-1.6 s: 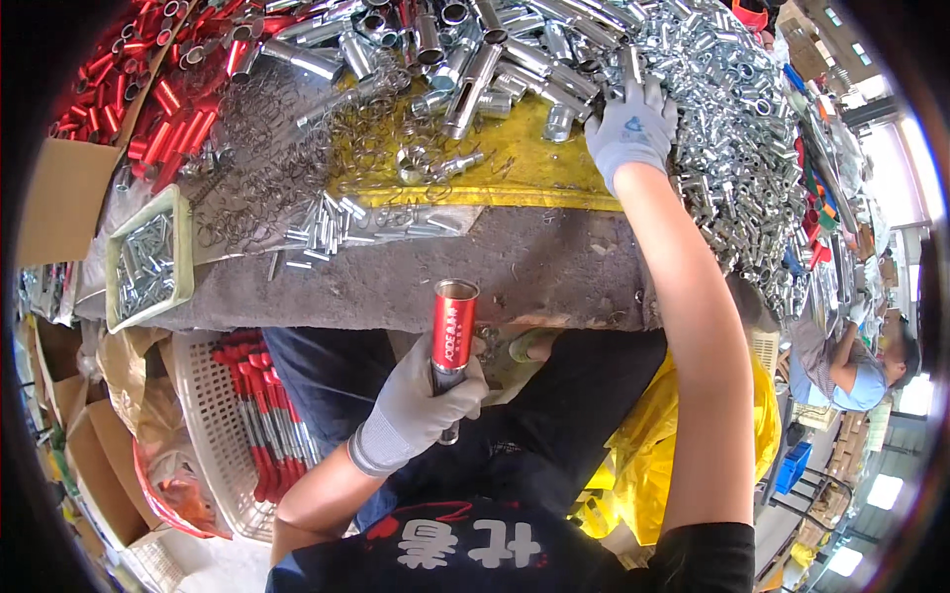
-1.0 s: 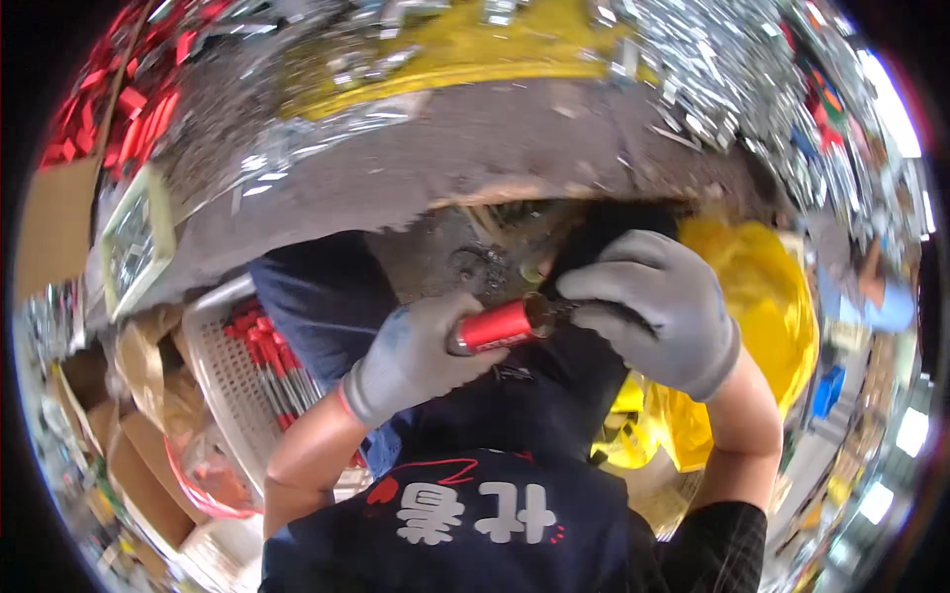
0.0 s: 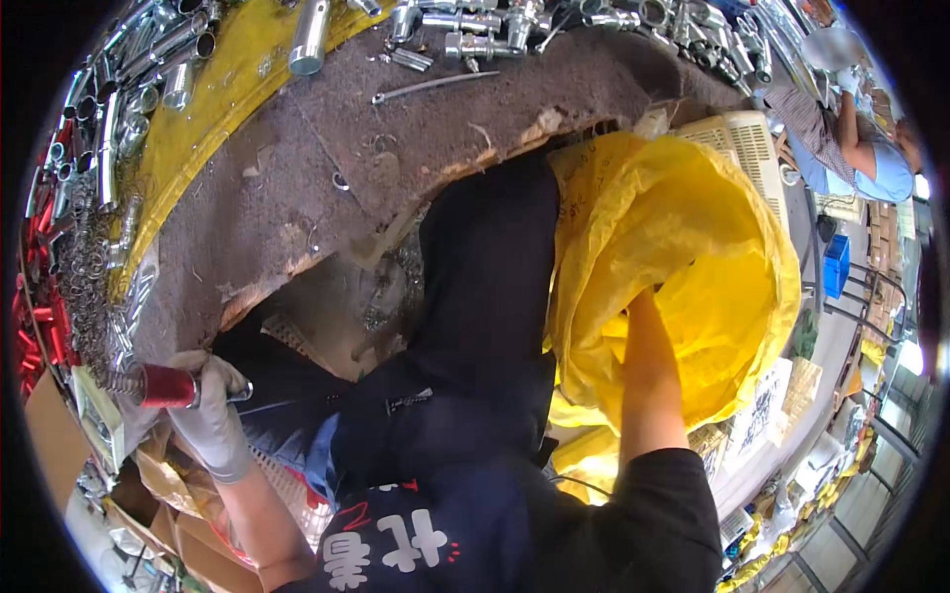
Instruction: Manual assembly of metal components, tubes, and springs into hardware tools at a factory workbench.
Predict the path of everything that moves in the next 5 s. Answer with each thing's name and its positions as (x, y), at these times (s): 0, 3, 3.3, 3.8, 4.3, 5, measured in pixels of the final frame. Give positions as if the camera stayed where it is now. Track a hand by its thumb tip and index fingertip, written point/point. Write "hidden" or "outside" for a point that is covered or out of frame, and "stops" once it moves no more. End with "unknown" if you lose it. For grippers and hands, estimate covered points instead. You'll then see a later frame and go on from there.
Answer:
chrome tube tool body with red collar: (178, 388) (297, 459) (293, 423) (295, 441) (266, 461) (170, 372)
red and black pistol-grip handle: hidden (373, 441) (409, 371) (387, 366) (326, 430) (334, 437)
left hand: (209, 363)/(206, 360) (286, 453)/(277, 435) (302, 454)/(292, 425) (309, 450)/(291, 426) (300, 464)/(277, 446) (91, 480)/(64, 400)
right hand: (617, 256)/(618, 253) (339, 443)/(346, 402) (441, 281)/(365, 172) outside (414, 481)/(275, 433) (340, 503)/(267, 379)

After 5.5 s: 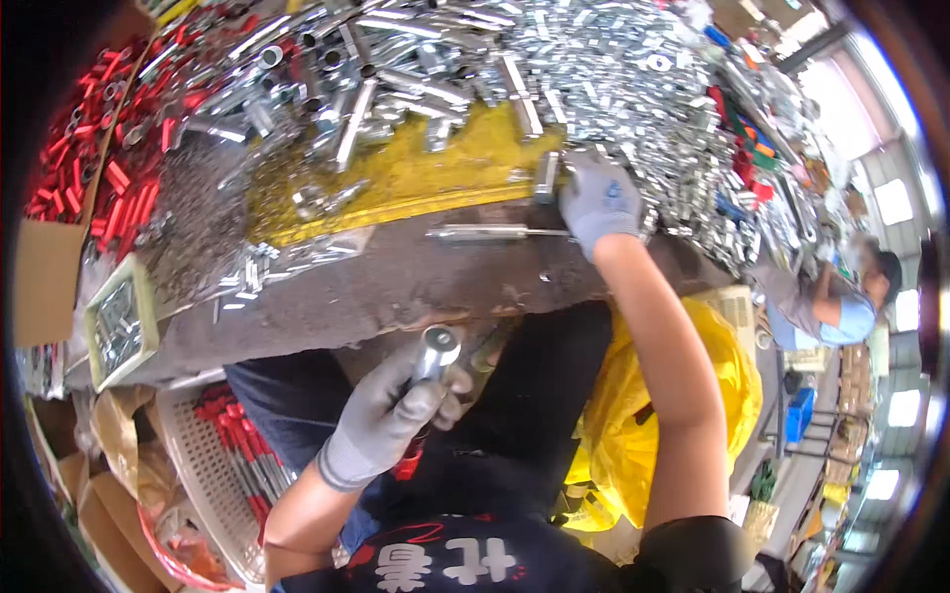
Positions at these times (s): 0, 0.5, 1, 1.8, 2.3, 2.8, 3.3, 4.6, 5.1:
chrome tube tool body with red collar: (429, 371) (436, 414) (435, 408) (405, 420) (404, 425) (368, 444) (385, 436) (390, 476) (404, 479)
red and black pistol-grip handle: (408, 460) hidden hidden (397, 502) (397, 503) hidden hidden hidden hidden
small steel nozzle fitting: hidden (500, 355) (461, 377) (415, 383) (414, 391) (382, 406) (400, 401) (422, 453) (421, 445)
left hand: (427, 395)/(457, 363) (450, 449)/(451, 380) (436, 433)/(433, 370) (421, 441)/(387, 376) (419, 445)/(402, 385) (380, 459)/(366, 401) (395, 452)/(382, 396) (393, 489)/(392, 448) (402, 496)/(403, 455)
right hand: (574, 183)/(570, 162) (522, 337)/(508, 329) (694, 202)/(687, 193) (716, 185)/(725, 180) (721, 142)/(717, 145) (696, 154)/(706, 158) (693, 132)/(706, 137) (421, 473)/(414, 448) (436, 472)/(422, 448)

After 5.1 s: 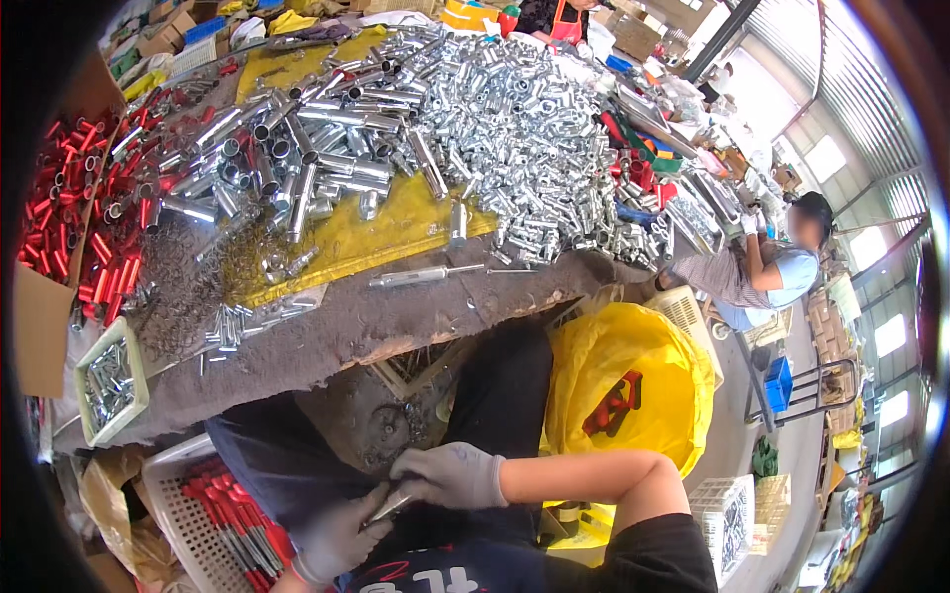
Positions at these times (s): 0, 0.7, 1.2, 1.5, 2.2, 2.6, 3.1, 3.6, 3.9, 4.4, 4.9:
chrome tube tool body with red collar: (386, 508) (375, 482) (371, 466) (372, 475) (360, 483) (372, 470) (368, 473) (376, 465) (365, 471) (363, 475) (373, 482)
small steel nozzle fitting: (396, 472) (393, 462) (386, 445) (389, 454) (370, 458) (384, 448) (378, 450) (386, 442) (374, 448) (374, 450) (390, 460)
red metal sleeve: hidden hidden (626, 172) (582, 243) (659, 192) hidden hidden hidden hidden hidden hidden
red metal sleeve: hidden hidden hidden hidden hidden (641, 144) (677, 119) (635, 120) stops
left hand: (388, 525)/(382, 487) (371, 495)/(368, 451) (370, 486)/(367, 450) (372, 494)/(366, 451) (358, 500)/(348, 457) (369, 490)/(363, 448) (366, 493)/(356, 452) (376, 485)/(365, 442) (365, 492)/(354, 450) (365, 494)/(352, 451) (378, 501)/(367, 459)
right hand: (414, 497)/(397, 477) (652, 178)/(649, 169) (633, 186)/(632, 179) (604, 267)/(619, 257) (643, 180)/(654, 191) (611, 192)/(625, 181) (646, 149)/(652, 148) (630, 170)/(636, 167) (644, 178)/(643, 176) (628, 180)/(629, 183) (510, 310)/(480, 284)

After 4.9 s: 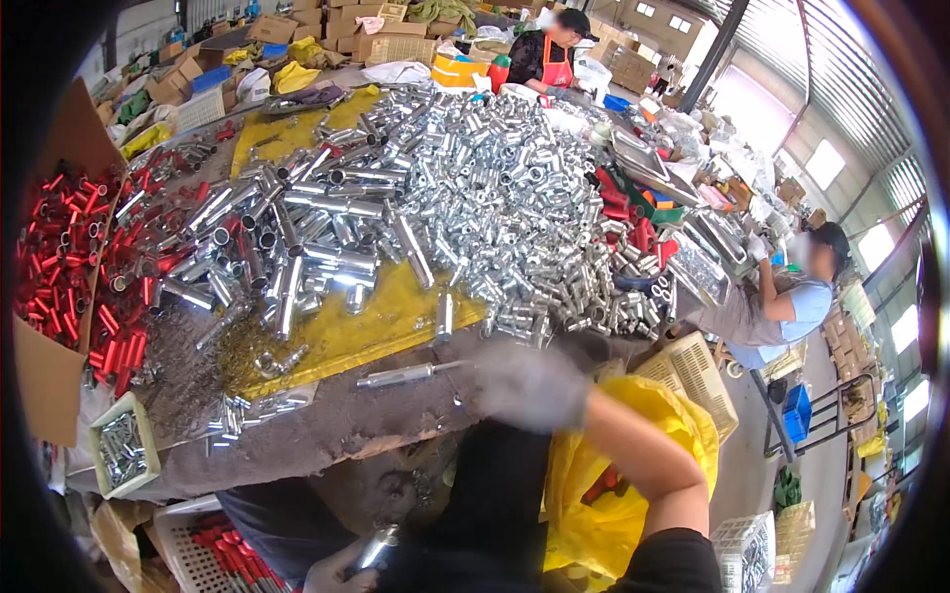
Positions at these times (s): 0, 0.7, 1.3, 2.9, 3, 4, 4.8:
chrome tube tool body with red collar: (374, 553) (393, 565) (381, 553) (443, 503) (434, 514) hidden outside
red and black pistol-grip handle: hidden outside outside hidden hidden hidden (227, 549)
small steel nozzle fitting: (390, 534) (422, 546) (393, 534) hidden hidden hidden hidden
left hand: (377, 570)/(369, 532) (397, 580)/(389, 542) (394, 556)/(364, 515) (413, 497)/(421, 491) (405, 496)/(411, 492) (384, 481)/(388, 472) (236, 560)/(235, 562)
right hand: (508, 401)/(479, 375) (422, 556)/(403, 540) (393, 541)/(388, 530) (443, 517)/(450, 501) (433, 521)/(437, 502) (388, 536)/(387, 502) (347, 415)/(345, 385)

